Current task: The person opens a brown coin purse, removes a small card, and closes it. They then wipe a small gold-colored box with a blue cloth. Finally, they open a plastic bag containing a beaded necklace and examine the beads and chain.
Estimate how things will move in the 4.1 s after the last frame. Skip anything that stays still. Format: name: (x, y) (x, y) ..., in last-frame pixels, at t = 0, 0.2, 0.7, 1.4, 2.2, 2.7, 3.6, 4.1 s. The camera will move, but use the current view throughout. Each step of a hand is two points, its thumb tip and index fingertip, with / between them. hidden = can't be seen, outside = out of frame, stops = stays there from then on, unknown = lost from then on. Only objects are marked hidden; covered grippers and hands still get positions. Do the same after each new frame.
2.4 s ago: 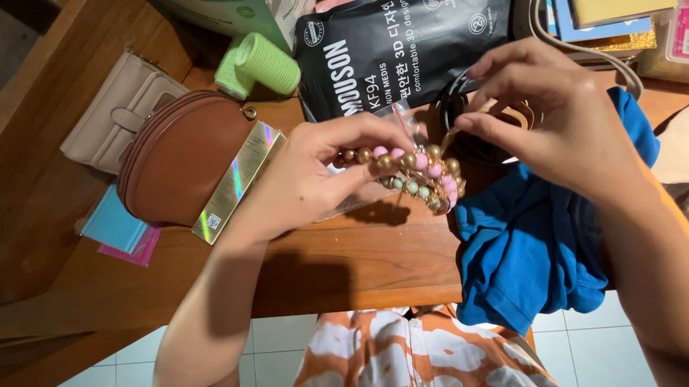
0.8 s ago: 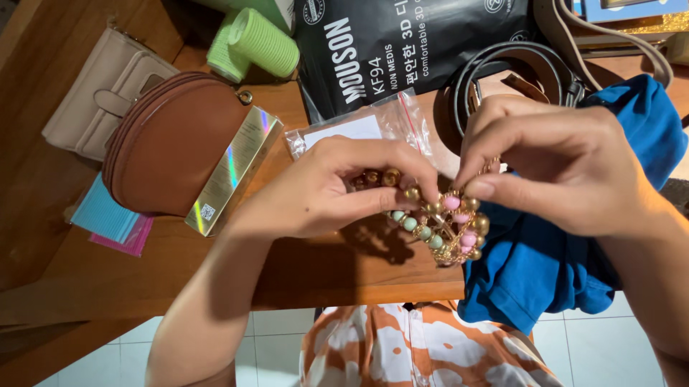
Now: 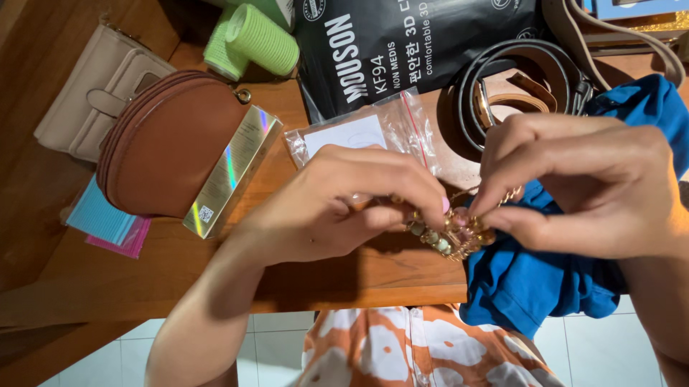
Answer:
pink, gold and green beaded jewelry bunch with gold chain: (444, 224) (444, 220) (422, 178) (410, 108) (410, 176) (405, 175) (395, 144) (399, 124)
left hand: (406, 224)/(437, 215) (429, 248)/(436, 206) (397, 135)/(404, 123) (362, 91)/(350, 67) (397, 164)/(394, 135) (401, 165)/(398, 137) (390, 119)/(395, 112) (382, 97)/(383, 109)
right hand: (492, 218)/(484, 200) (492, 195)/(490, 174) (516, 158)/(519, 147) (478, 121)/(456, 85) (519, 123)/(517, 129) (532, 89)/(526, 90) (486, 102)/(486, 102) (482, 79)/(494, 85)

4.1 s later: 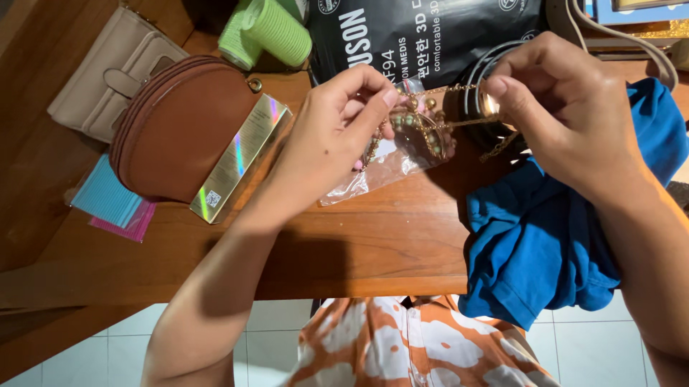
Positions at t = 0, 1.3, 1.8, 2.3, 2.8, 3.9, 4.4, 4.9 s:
pink, gold and green beaded jewelry bunch with gold chain: (409, 124) (406, 130) (415, 141) (416, 144) (427, 143) (428, 142) (421, 125) (426, 132)
left hand: (395, 96)/(394, 108) (375, 98)/(401, 90) (412, 144)/(411, 108) (421, 126)/(417, 118) (423, 114)/(423, 118) (417, 110)/(406, 115) (402, 96)/(394, 98) (404, 107)/(395, 118)
right hand: (491, 83)/(502, 89) (437, 118)/(425, 98) (468, 105)/(454, 83) (517, 76)/(522, 65) (488, 104)/(482, 90) (454, 135)/(445, 122) (463, 134)/(453, 104) (465, 144)/(460, 135)

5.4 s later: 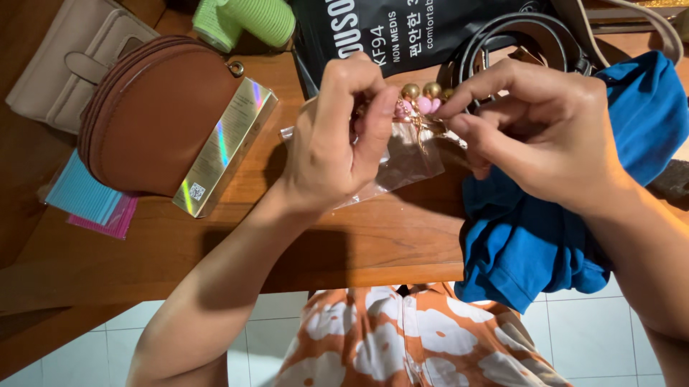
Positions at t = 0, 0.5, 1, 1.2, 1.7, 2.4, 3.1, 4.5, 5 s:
pink, gold and green beaded jewelry bunch with gold chain: (416, 110) (424, 101) (432, 97) (433, 100) (430, 117) (470, 102) (478, 104) (453, 111) (441, 139)
left hand: (394, 95)/(379, 87) (422, 137)/(404, 118) (440, 156)/(427, 130) (438, 134)/(418, 120) (443, 128)/(421, 92) (427, 124)/(435, 110) (416, 151)/(432, 143) (432, 126)/(425, 124) (429, 121)/(424, 114)
right hand: (462, 121)/(455, 115) (446, 123)/(451, 102) (449, 129)/(447, 118) (456, 122)/(457, 117) (472, 111)/(478, 105) (468, 142)/(476, 115) (465, 160)/(475, 131) (445, 130)/(467, 112) (461, 131)/(470, 115)

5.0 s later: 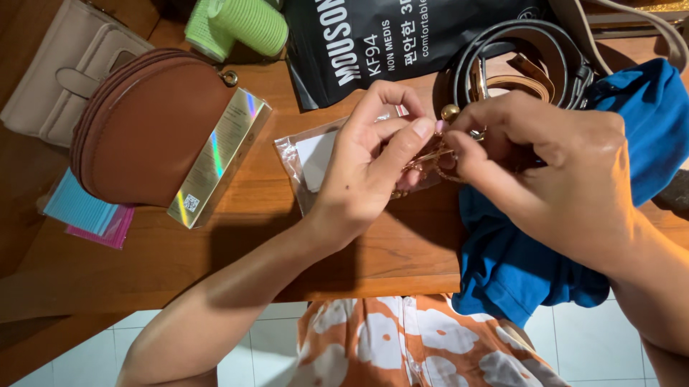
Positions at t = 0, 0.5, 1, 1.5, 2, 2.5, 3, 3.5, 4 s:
pink, gold and green beaded jewelry bunch with gold chain: (436, 145) (431, 121) (368, 76) (403, 189) (348, 139) (282, 37) (323, 17) outside (428, 62)
left hand: (424, 127)/(419, 120) (398, 92)/(395, 89) (355, 72)/(331, 36) (407, 176)/(408, 142) (343, 100)/(334, 79) outside outside outside (428, 88)/(429, 23)
right hand: (457, 138)/(466, 122) (500, 108)/(501, 91) (483, 102)/(491, 67) (439, 154)/(406, 130) (506, 162)/(494, 156) (474, 82)/(480, 53) (507, 100)/(485, 92) outside (505, 62)/(481, 56)

